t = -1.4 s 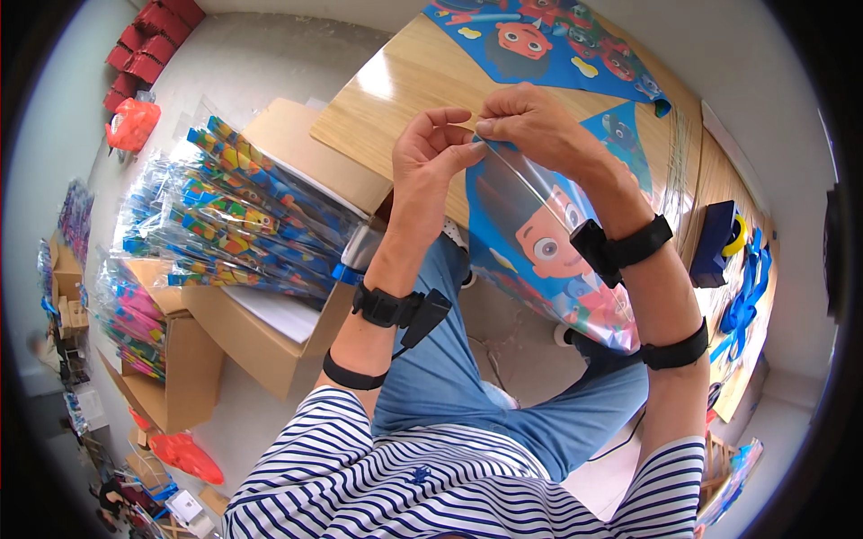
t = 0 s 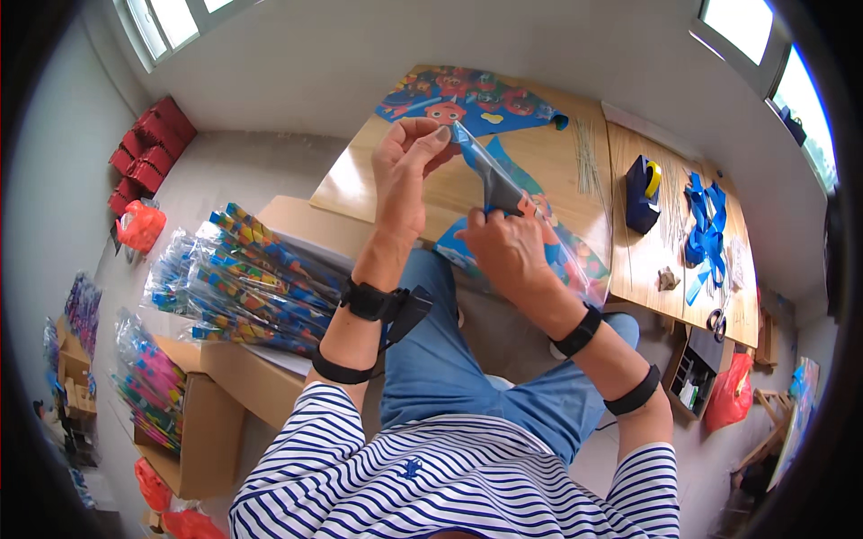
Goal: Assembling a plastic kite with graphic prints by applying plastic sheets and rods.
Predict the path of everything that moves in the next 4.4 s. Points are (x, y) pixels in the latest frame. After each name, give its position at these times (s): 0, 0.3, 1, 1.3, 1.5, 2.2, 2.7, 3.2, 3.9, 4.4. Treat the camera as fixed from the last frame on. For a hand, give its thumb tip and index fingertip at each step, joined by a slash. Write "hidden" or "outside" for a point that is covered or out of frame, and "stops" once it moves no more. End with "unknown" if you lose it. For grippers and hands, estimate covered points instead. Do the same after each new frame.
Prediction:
blue cartoon-print plastic kite sheet: (533, 236) (510, 202) (641, 222) (579, 259) (535, 283) (514, 289) (513, 287) (512, 290) (515, 287) (539, 266)
left hand: (445, 136)/(435, 127) (460, 151)/(444, 112) (547, 174)/(568, 159) (496, 145)/(503, 140) (480, 164)/(482, 158) (516, 242)/(529, 208) (512, 263)/(528, 220) (517, 263)/(532, 220) (522, 238)/(530, 201) (562, 169)/(571, 146)
right hand: (463, 237)/(486, 231) (522, 233)/(556, 223) (757, 236)/(763, 237) (694, 222)/(694, 223) (632, 233)/(634, 233) (603, 276)/(606, 259) (618, 260)/(613, 241) (563, 207)/(556, 189) (561, 200)/(565, 199) (589, 195)/(591, 193)

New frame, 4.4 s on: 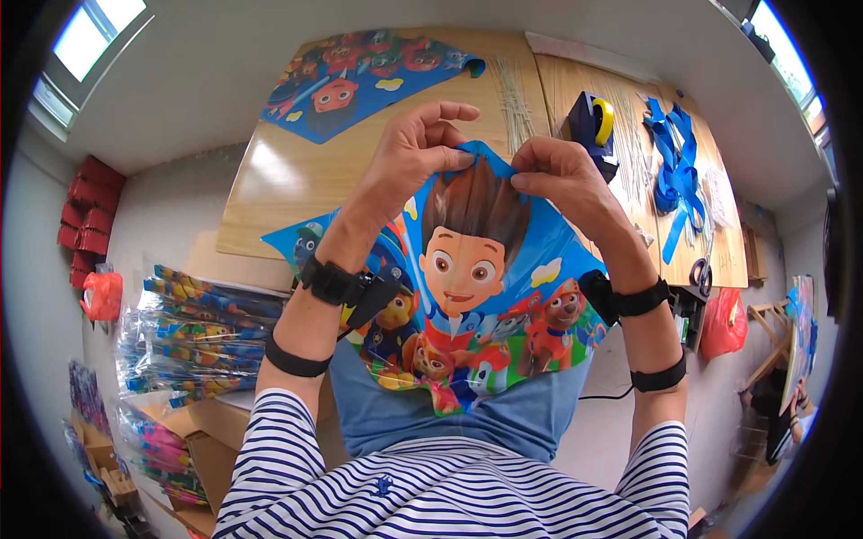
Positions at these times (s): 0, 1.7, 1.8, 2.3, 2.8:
blue cartoon-print plastic kite sheet: (456, 296) (487, 298) stops
left hand: (466, 155)/(477, 117) (482, 198)/(487, 154) (483, 198)/(488, 156) (488, 200)/(493, 156) (492, 200)/(497, 156)
right hand: (514, 183)/(516, 178) (606, 152)/(607, 157) (606, 153)/(606, 160) (610, 172)/(605, 171) (599, 172)/(598, 176)

